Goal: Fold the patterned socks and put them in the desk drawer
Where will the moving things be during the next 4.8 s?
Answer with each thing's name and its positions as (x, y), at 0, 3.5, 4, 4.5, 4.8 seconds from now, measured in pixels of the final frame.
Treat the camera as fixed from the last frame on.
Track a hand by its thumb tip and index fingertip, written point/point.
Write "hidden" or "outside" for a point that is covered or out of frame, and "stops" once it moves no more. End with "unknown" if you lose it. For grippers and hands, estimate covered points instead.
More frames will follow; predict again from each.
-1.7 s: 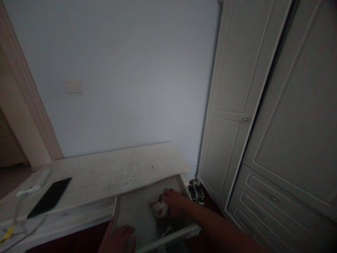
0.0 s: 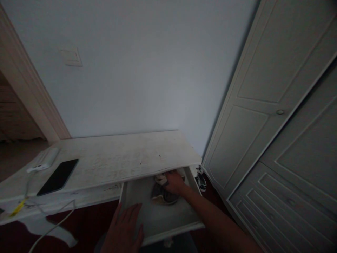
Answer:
brown and beige patterned cloth bundle: (165, 189) (175, 187) (137, 197) (166, 212) (176, 188)
right hand: (162, 185)/(162, 172) (171, 194)/(167, 180) (127, 201)/(126, 183) (167, 222)/(158, 212) (173, 191)/(170, 178)

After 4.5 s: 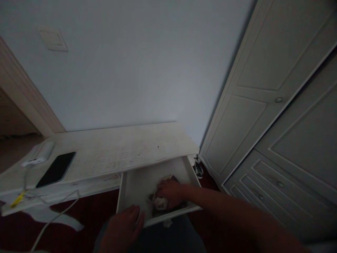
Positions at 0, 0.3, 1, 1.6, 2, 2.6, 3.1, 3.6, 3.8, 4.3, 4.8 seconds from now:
brown and beige patterned cloth bundle: (165, 197) (175, 176) (140, 186) (168, 193) (157, 176) (157, 197) (165, 177) (137, 187) (139, 196) (168, 195) (158, 177)
left hand: (140, 212)/(140, 216) (145, 228)/(144, 216) (143, 227)/(143, 216) (143, 228)/(143, 214) (144, 228)/(143, 213) (144, 225)/(144, 216) (144, 228)/(143, 213) (144, 227)/(142, 215) (144, 227)/(144, 216) (145, 228)/(143, 214) (144, 230)/(144, 215)
right hand: (166, 206)/(158, 198) (172, 179)/(169, 168) (134, 194)/(131, 175) (168, 200)/(158, 189) (151, 177)/(147, 162) (157, 208)/(146, 196) (159, 176)/(155, 164) (129, 190)/(128, 179) (131, 205)/(129, 195) (168, 203)/(158, 194) (150, 174)/(148, 160)

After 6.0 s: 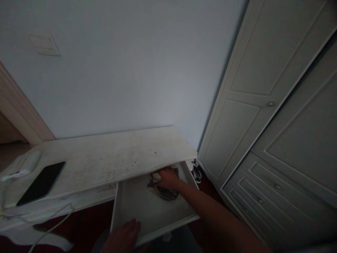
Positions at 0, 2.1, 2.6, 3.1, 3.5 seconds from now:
brown and beige patterned cloth bundle: (163, 185) (154, 210) (153, 209) (154, 210) (164, 191)
right hand: (156, 184)/(155, 172) (151, 215)/(147, 205) (150, 217)/(146, 204) (150, 217)/(145, 204) (158, 193)/(155, 182)

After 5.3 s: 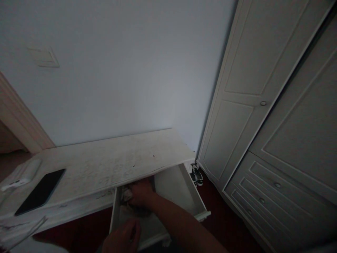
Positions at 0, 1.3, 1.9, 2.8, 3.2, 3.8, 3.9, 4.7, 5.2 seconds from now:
brown and beige patterned cloth bundle: (135, 199) (175, 188) (158, 211) (149, 206) (153, 211) (139, 212) (138, 212) (138, 211) (144, 213)
left hand: (135, 225)/(138, 229) (178, 179)/(177, 167) (165, 222)/(169, 205) (151, 200)/(155, 181) (154, 220)/(161, 198) unknown
right hand: (126, 203)/(126, 185) (166, 232)/(167, 204) (167, 241)/(175, 221) (167, 242)/(177, 224) (168, 238)/(178, 223) (167, 230)/(178, 220) (167, 230)/(178, 220) (165, 232)/(176, 217) (165, 229)/(176, 216)

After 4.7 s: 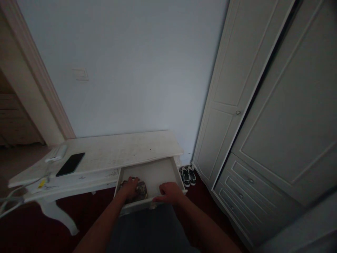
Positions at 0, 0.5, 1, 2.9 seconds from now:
left hand: (136, 195)/(139, 180) (137, 195)/(142, 186) (137, 193)/(141, 182) unknown

